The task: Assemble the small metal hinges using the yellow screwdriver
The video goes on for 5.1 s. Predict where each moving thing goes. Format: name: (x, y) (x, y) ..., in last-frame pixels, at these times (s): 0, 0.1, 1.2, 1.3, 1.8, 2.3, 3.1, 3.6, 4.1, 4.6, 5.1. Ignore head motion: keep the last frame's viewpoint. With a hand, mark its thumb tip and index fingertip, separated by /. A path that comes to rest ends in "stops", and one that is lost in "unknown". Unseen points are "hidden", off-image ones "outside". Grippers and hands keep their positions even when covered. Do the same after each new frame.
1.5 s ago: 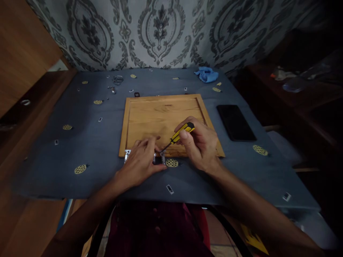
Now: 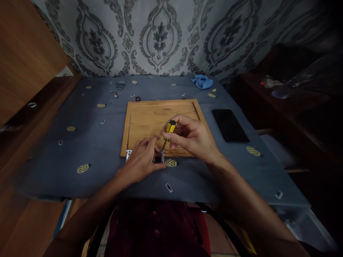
yellow and black screwdriver: (168, 133) (169, 133) (175, 135) (178, 133) (175, 134) (173, 137) (180, 132) (173, 135) (170, 133) (169, 134) (174, 134)
right hand: (160, 138)/(166, 131) (161, 137)/(163, 128) (169, 138)/(177, 132) (174, 132)/(180, 129) (168, 137)/(176, 132) (171, 139)/(171, 133) (175, 130)/(185, 128) (166, 136)/(177, 132) (162, 137)/(171, 131) (163, 139)/(171, 132) (167, 136)/(176, 131)

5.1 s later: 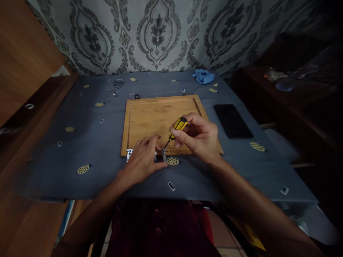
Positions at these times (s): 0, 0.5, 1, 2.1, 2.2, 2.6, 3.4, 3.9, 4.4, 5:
right hand: (167, 134)/(178, 129) (168, 135)/(168, 130) (166, 136)/(166, 130) (166, 138)/(177, 129) (166, 138)/(175, 128) (168, 139)/(169, 135) (167, 136)/(180, 131) (172, 135)/(169, 130) (173, 133)/(186, 128) (172, 135)/(169, 127)

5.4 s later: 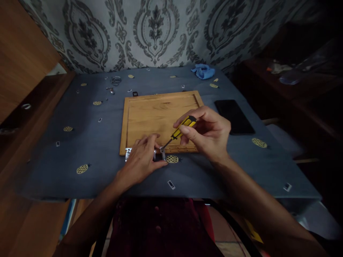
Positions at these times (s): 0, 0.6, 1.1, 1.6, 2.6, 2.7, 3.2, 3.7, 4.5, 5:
right hand: (174, 129)/(185, 127) (171, 132)/(179, 127) (169, 142)/(177, 130) (171, 136)/(174, 128) (170, 139)/(175, 130) (171, 137)/(181, 128) (172, 131)/(184, 126) (175, 131)/(170, 127) (172, 132)/(182, 129) (173, 132)/(169, 127)

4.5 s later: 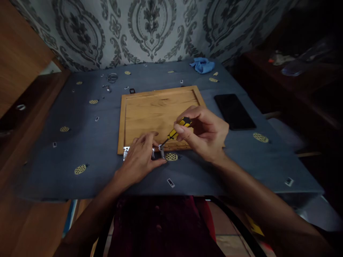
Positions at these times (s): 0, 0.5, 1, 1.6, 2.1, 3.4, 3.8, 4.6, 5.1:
right hand: (169, 129)/(180, 126) (170, 130)/(166, 124) (173, 128)/(186, 126) (166, 133)/(176, 129) (165, 137)/(172, 131) (168, 133)/(168, 125) (170, 136)/(180, 129) (166, 135)/(172, 126) (168, 139)/(178, 131)

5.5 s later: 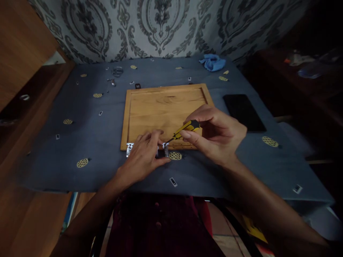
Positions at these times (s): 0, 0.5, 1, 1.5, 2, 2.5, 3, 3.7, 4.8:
right hand: (175, 137)/(186, 129) (172, 138)/(185, 129) (172, 139)/(178, 132) (177, 132)/(189, 129) (172, 135)/(180, 130) (174, 139)/(181, 129) (176, 136)/(189, 128) (173, 138)/(183, 128) (172, 141)/(178, 134)

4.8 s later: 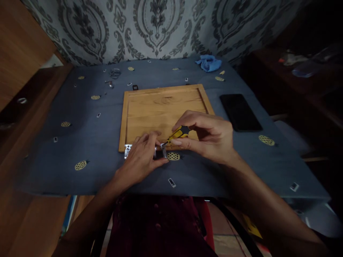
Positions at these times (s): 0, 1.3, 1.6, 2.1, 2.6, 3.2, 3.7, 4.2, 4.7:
yellow and black screwdriver: (175, 135) (177, 133) (176, 133) (180, 129) (179, 131) (176, 134) stops
right hand: (168, 142)/(174, 135) (169, 136)/(178, 133) (167, 138)/(175, 134) (170, 135)/(184, 129) (168, 134)/(182, 131) (167, 138)/(176, 134) (168, 144)/(172, 137) (170, 138)/(169, 132) (164, 141)/(180, 137)

